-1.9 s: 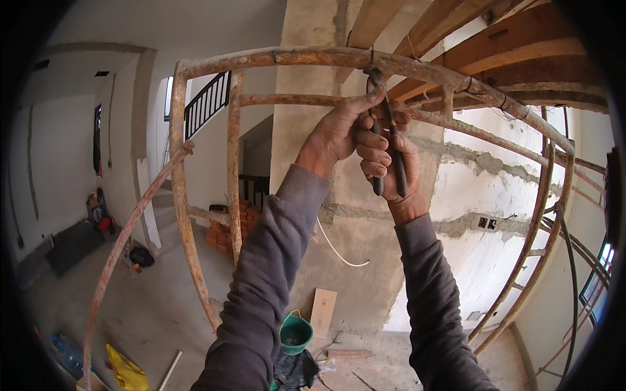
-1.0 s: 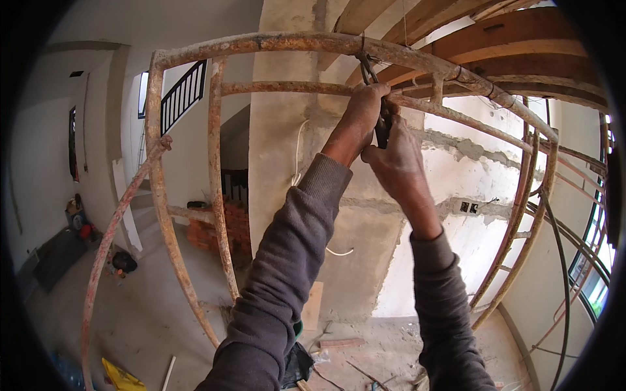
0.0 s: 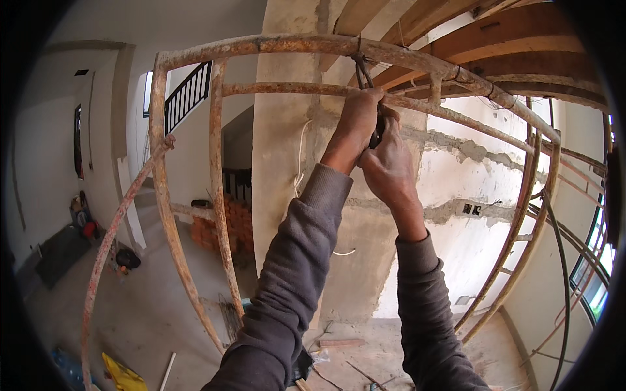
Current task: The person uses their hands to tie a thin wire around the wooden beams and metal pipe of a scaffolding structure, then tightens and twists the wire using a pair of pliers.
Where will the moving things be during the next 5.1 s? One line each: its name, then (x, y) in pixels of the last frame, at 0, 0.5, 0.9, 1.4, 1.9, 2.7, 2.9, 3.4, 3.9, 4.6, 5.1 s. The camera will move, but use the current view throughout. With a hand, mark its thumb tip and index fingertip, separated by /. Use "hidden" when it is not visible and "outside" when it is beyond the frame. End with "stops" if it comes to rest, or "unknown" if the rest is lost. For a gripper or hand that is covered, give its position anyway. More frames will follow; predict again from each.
dark metal pincer pliers: (373, 104) (373, 108) (369, 110) (381, 109) (387, 102) (375, 101) (378, 100) (376, 108) (369, 108) (384, 106) (378, 106)
left hand: (380, 87)/(385, 104) (380, 96)/(381, 119) (355, 89)/(392, 106) (372, 98)/(400, 105) (381, 95)/(402, 99) (390, 90)/(399, 119) (394, 92)/(401, 112) (363, 103)/(389, 109) (360, 105)/(387, 113) (385, 104)/(392, 112) (373, 107)/(385, 112)
right hand: (370, 147)/(381, 111) (377, 153)/(368, 135) (397, 144)/(359, 126) (403, 139)/(384, 146) (404, 143)/(408, 129) (378, 144)/(388, 130) (389, 147)/(388, 135) (386, 157)/(367, 138) (391, 146)/(360, 135) (392, 150)/(392, 131) (388, 153)/(368, 139)

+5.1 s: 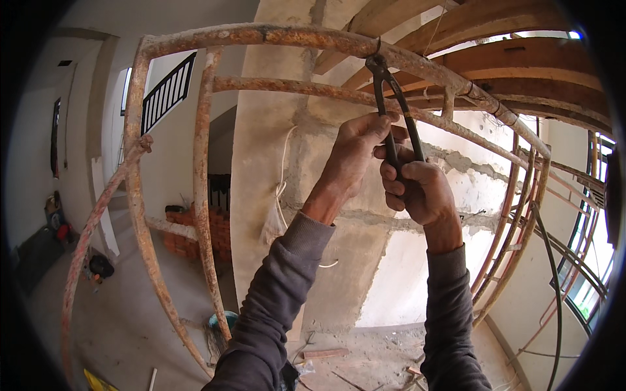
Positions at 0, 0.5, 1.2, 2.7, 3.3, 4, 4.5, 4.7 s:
dark metal pincer pliers: (395, 117) (383, 119) (381, 124) (388, 126) (389, 126) (411, 117) (407, 192) (401, 200)
left hand: (391, 118)/(399, 124) (368, 117)/(397, 133) (378, 106)/(383, 131) (381, 109)/(391, 125) (412, 107)/(386, 128) (407, 99)/(403, 113) (417, 195)/(404, 203) (409, 189)/(390, 200)
right hand: (405, 170)/(381, 153) (403, 162)/(370, 148) (386, 155)/(366, 151) (400, 154)/(368, 161) (414, 154)/(370, 163) (450, 142)/(431, 144) (408, 240)/(382, 232) (418, 240)/(370, 230)

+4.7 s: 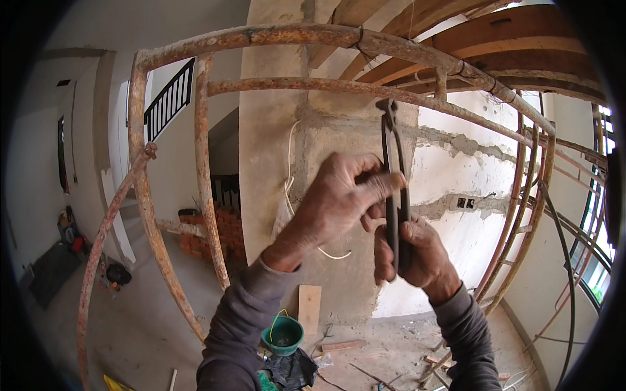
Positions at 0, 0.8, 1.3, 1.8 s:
dark metal pincer pliers: (395, 184) (402, 328) (393, 352) (376, 354)
left hand: (401, 172)/(385, 184) (360, 59)/(350, 33) (375, 51)/(358, 27) (372, 37)/(356, 26)
right hand: (414, 223)/(368, 215) (404, 351)/(386, 348) (388, 369)/(381, 364) (373, 370)/(366, 367)

